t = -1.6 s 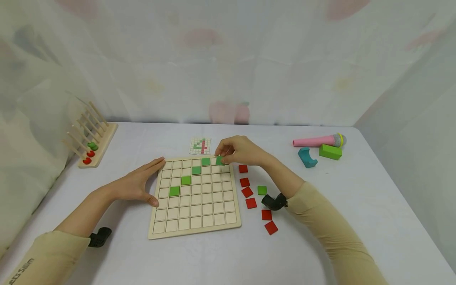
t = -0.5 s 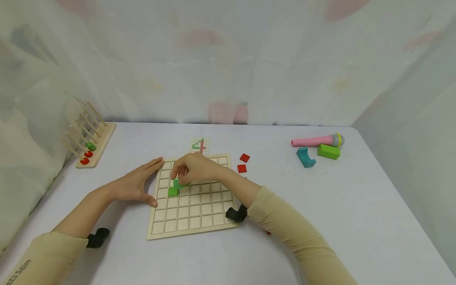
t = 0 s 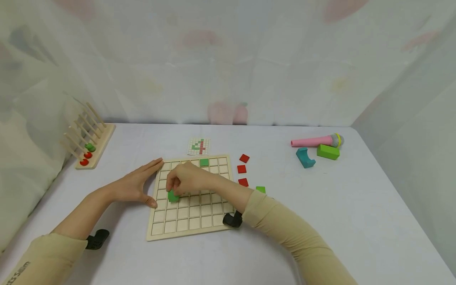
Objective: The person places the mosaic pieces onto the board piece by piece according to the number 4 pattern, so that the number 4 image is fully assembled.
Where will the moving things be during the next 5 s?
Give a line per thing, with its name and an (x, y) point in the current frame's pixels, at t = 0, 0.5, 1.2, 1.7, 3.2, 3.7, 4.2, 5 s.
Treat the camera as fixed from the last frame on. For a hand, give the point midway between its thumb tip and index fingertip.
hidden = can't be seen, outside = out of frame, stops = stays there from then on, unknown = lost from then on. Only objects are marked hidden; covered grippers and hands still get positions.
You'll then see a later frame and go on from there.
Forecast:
right hand: (166, 194) (164, 200) (165, 203) (166, 201) (243, 172) (252, 184) (255, 191) (256, 192)

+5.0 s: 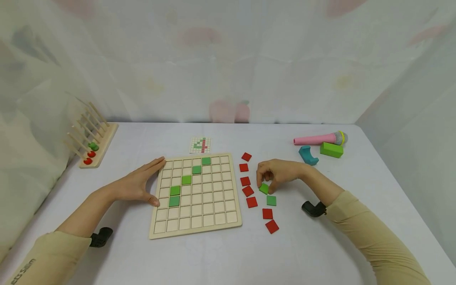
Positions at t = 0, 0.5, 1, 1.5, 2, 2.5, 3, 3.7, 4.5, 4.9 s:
lime green square tile: (264, 188) (264, 186) (258, 185) (237, 180) (212, 182) (190, 183) (180, 191) (185, 198) stops
right hand: (258, 191) (259, 187) (250, 185) (231, 179) (204, 180) (183, 182) (171, 190) (176, 197) stops

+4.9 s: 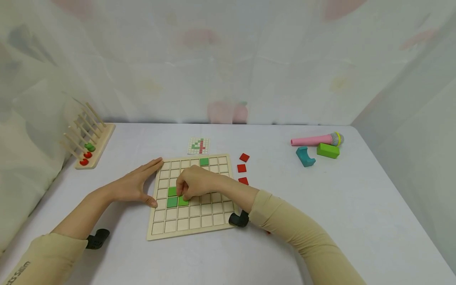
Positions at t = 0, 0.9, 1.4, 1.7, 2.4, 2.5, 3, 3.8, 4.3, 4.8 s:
green square tile: (269, 201) (269, 201) (269, 201) (269, 201) (269, 201) (269, 201) (268, 202) (260, 190) (234, 182) (206, 186)
right hand: (176, 199) (226, 178) (251, 188) (257, 192) (262, 200) (262, 200) (262, 203) (253, 189) (226, 181) (198, 185)

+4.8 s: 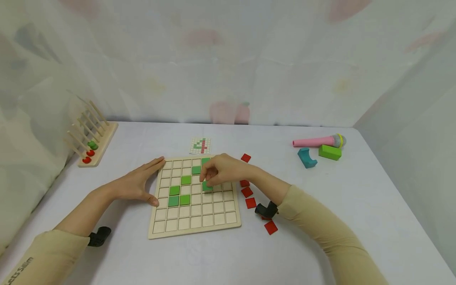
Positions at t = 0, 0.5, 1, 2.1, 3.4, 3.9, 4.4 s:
green square tile: (207, 186) (196, 194) (196, 198) stops
right hand: (200, 185) (189, 192) (189, 195) (192, 191) (237, 152) (243, 155) (242, 159)

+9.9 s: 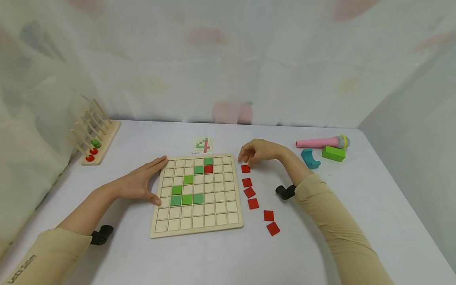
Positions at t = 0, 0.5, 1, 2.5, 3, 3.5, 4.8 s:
red square tile: (246, 169) (246, 169) (245, 169) (225, 164) (211, 172) (208, 178) (209, 178)
right hand: (240, 163) (241, 168) (240, 170) (219, 163) (205, 170) (203, 174) (210, 170)

